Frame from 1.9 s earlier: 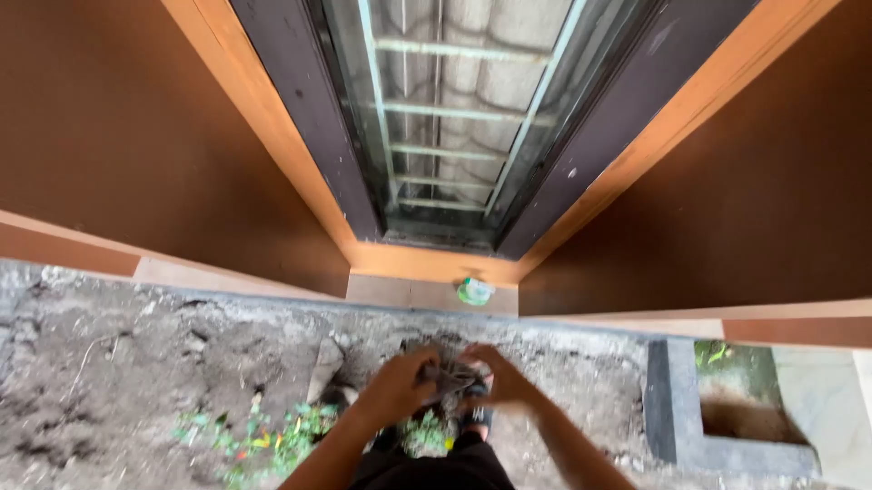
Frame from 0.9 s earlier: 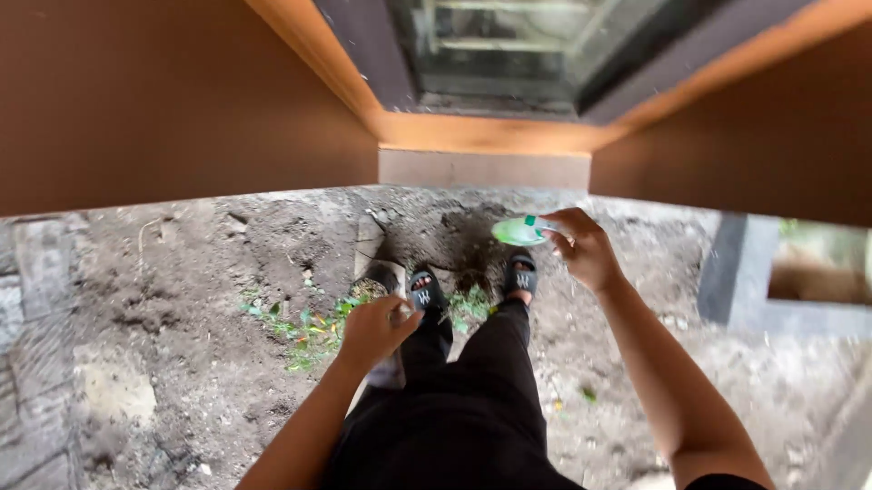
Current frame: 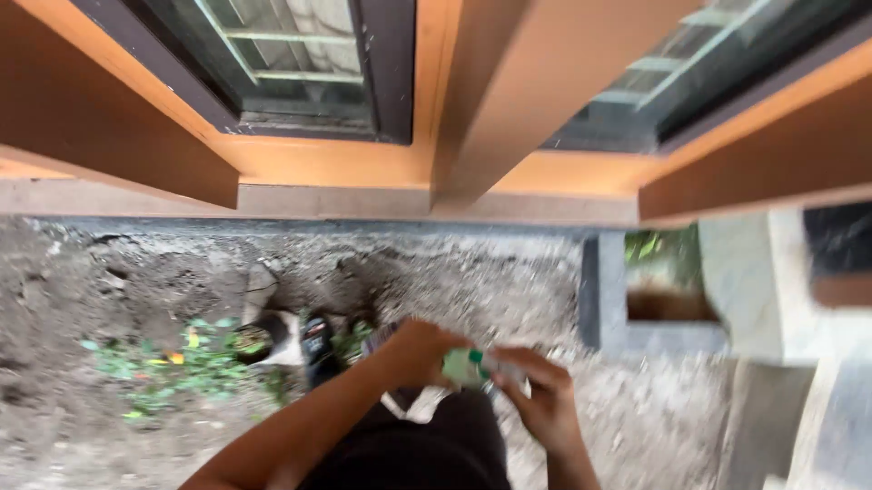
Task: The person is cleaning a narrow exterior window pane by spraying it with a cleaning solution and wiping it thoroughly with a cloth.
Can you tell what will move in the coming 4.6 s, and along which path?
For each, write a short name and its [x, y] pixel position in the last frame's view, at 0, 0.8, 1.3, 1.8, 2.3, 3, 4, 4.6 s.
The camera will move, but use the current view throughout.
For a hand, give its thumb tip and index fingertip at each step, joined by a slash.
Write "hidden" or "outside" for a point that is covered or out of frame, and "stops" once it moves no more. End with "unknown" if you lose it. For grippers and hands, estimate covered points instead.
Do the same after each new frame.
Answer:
green spray bottle: [473, 365] [812, 361] outside outside hidden outside [736, 203] [648, 220]
purple checkered cloth: [390, 361] [644, 397] [663, 320] outside outside outside [665, 299] [633, 270]
left hand: [455, 391]/[471, 348] [700, 355]/[665, 303] [696, 249]/[679, 229] outside outside outside [726, 258]/[668, 232] [660, 251]/[624, 239]
right hand: [492, 376]/[491, 356] [746, 329]/[730, 330] outside unknown

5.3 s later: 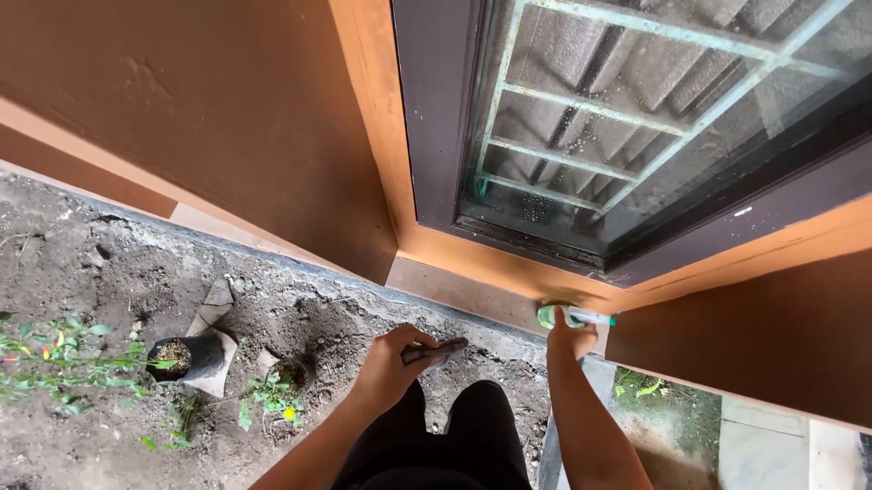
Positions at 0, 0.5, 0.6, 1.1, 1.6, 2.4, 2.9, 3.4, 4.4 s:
purple checkered cloth: [433, 353] [463, 363] [487, 397] [696, 462] hidden hidden hidden hidden hidden
left hand: [433, 364]/[434, 347] [467, 379]/[461, 341] [484, 382]/[480, 348] outside/[653, 468] unknown
right hand: [558, 305]/[584, 322] [514, 381]/[509, 365] [557, 380]/[521, 350] [733, 410]/[764, 319] unknown

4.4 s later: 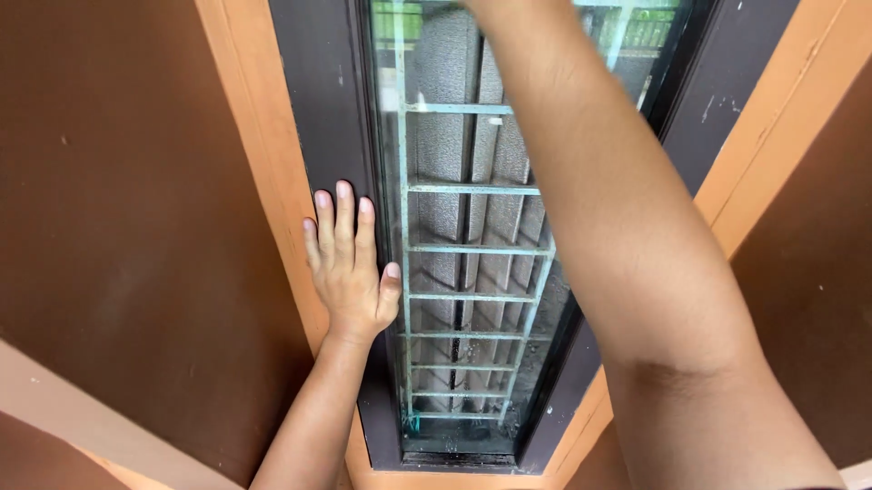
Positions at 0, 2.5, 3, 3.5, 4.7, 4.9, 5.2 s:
purple checkered cloth: hidden [520, 56] [471, 251] [447, 345] [546, 190] [527, 260] [605, 20]
left hand: [392, 268]/[365, 202] [528, 67]/[509, 27] unknown

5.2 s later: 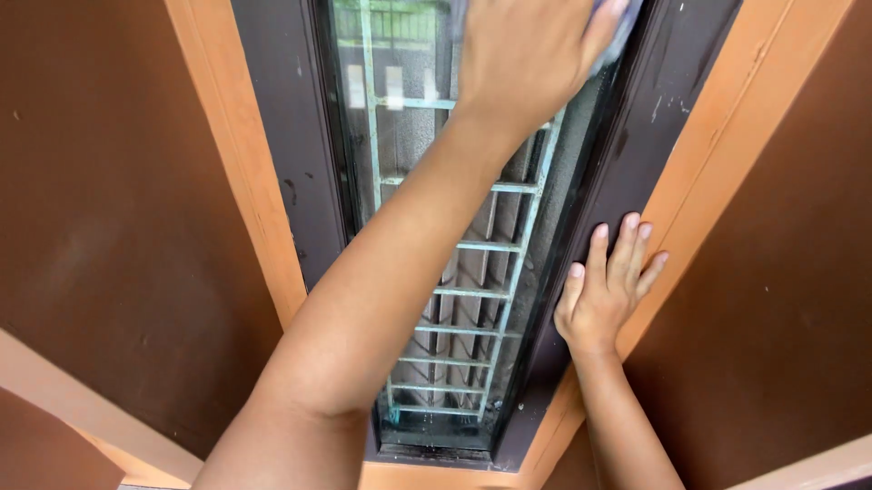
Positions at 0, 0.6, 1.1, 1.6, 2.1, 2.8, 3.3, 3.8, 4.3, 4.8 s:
purple checkered cloth: [545, 16] [556, 14] [449, 238] [442, 283] [437, 317] [476, 327] [510, 259] [433, 372] outside [422, 471]
left hand: [598, 70]/outside [607, 56]/outside [498, 251]/[488, 201] unknown
right hand: [579, 260]/[601, 222] [573, 263]/[597, 223] [582, 265]/[603, 225] [578, 267]/[603, 226] [573, 275]/[598, 234] [578, 276]/[602, 236] [583, 279]/[608, 240] [535, 359]/[584, 312] outside [438, 473]/[435, 457]

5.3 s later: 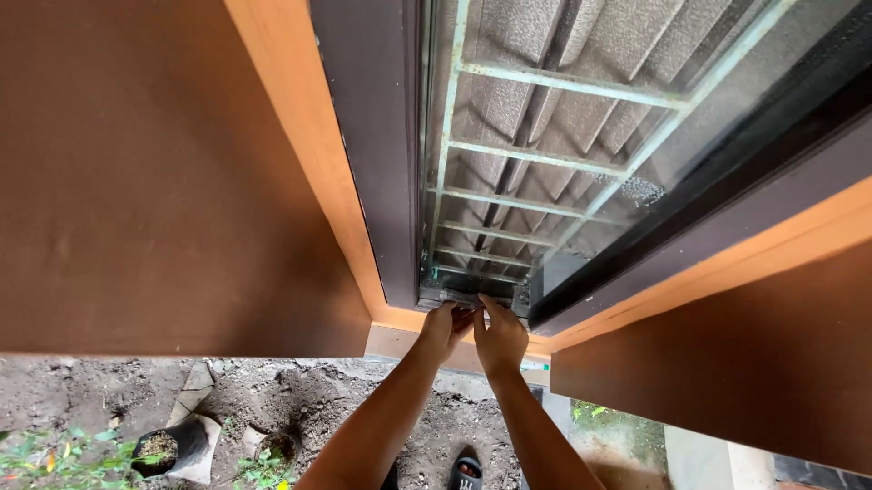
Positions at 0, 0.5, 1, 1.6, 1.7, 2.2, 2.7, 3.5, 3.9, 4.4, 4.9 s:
purple checkered cloth: [467, 302] [477, 286] [506, 249] [497, 221] [509, 177] [454, 275] [449, 293] [543, 274] [510, 301] [532, 289] [604, 191]
left hand: [456, 302]/[465, 303] [457, 282]/[463, 288] [475, 239]/[482, 252] [479, 262]/[471, 226] [498, 270]/[450, 200] [461, 284]/[454, 276] [434, 283]/[433, 289] [546, 281]/[543, 282] [499, 302]/[493, 303] [521, 304]/[514, 286] [445, 350]/[459, 325]
right hand: [480, 307]/[481, 296] [481, 290]/[478, 301] [504, 267]/[505, 279] [508, 236]/[509, 256] [511, 205]/[509, 236] [450, 284]/[465, 297] [443, 300]/[440, 303] [531, 287]/[532, 286] [496, 306]/[515, 309] [504, 315]/[521, 286] [510, 225]/[566, 169]

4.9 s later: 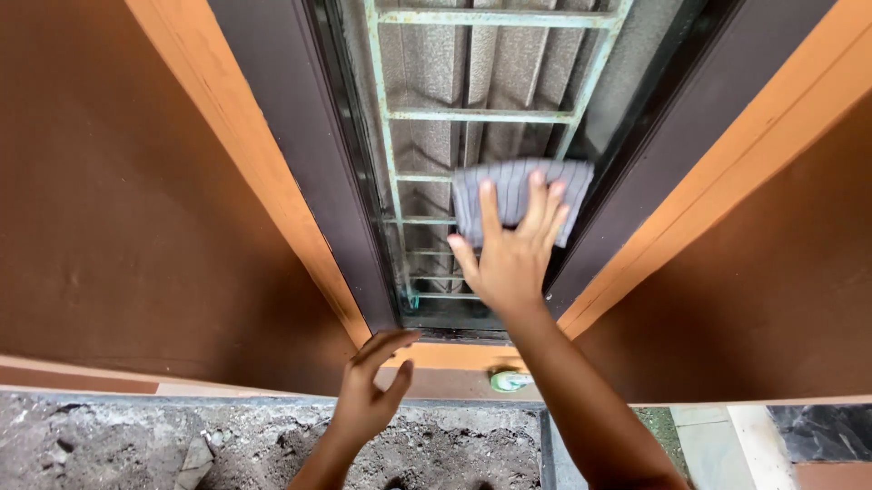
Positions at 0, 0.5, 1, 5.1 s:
purple checkered cloth: [520, 200] [514, 205] [508, 235] [444, 163]
left hand: [411, 361]/[421, 335] [376, 403]/[385, 382] [405, 394]/[380, 343] unknown
right hand: [449, 240]/[488, 187] [468, 228]/[483, 188] [466, 241]/[487, 207] [378, 176]/[395, 114]

